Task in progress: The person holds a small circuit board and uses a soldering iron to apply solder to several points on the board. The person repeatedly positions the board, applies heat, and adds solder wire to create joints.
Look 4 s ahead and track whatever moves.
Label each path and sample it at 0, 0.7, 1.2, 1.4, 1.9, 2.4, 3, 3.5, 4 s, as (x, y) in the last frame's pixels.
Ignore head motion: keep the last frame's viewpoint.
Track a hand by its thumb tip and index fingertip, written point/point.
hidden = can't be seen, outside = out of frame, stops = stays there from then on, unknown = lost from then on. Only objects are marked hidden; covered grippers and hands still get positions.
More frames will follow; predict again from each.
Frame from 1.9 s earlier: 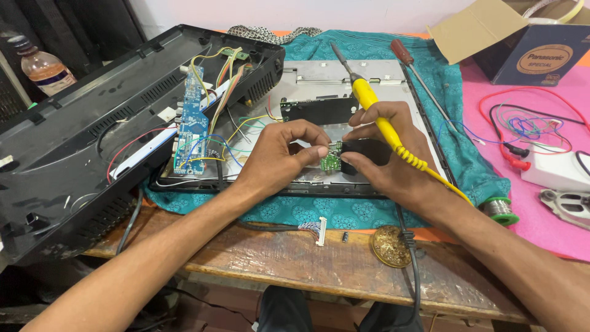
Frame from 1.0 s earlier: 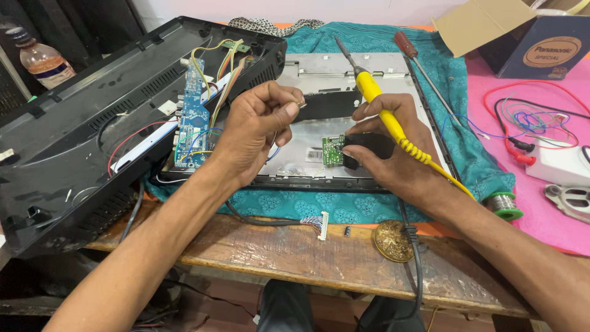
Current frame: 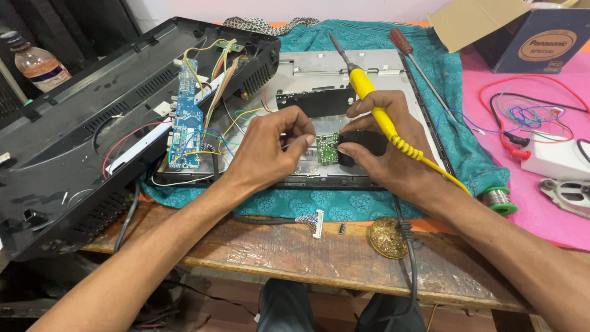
yellow soldering iron: (369, 96) (372, 93) (369, 93) (415, 80) (472, 101) (466, 115) (441, 131) (433, 152) (423, 155)
right hand: (341, 148)/(364, 106) (345, 144)/(366, 103) (347, 135)/(365, 102) (426, 94)/(419, 76) (516, 83)/(500, 102) (494, 96)/(491, 103) (453, 111)/(458, 118) (439, 136)/(447, 135) (424, 141)/(435, 138)

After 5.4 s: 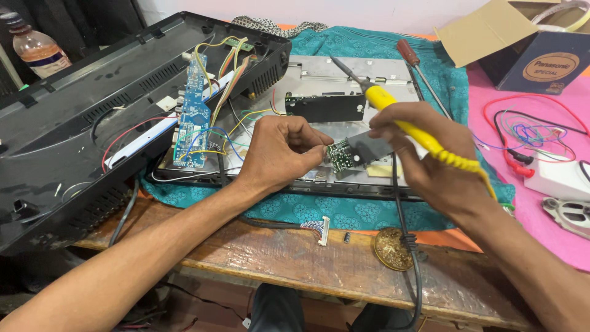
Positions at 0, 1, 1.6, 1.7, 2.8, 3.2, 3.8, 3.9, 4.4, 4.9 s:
yellow soldering iron: (395, 112) (381, 103) (385, 100) (384, 100) (383, 104) (408, 94) (424, 108) (443, 104) (479, 134) (455, 146)
left hand: (322, 151)/(321, 150) (327, 157)/(325, 155) (335, 164)/(328, 138) (346, 169)/(333, 136) (324, 161)/(320, 141) (330, 160)/(327, 140) (324, 150)/(321, 139) (324, 149)/(322, 141) stops
right hand: (384, 136)/(381, 118) (357, 153)/(377, 115) (355, 147)/(378, 113) (355, 148)/(379, 111) (347, 161)/(377, 117) (360, 141)/(401, 108) (413, 121)/(418, 111) (453, 111)/(445, 101) (522, 127)/(491, 133) (485, 133)/(462, 135)

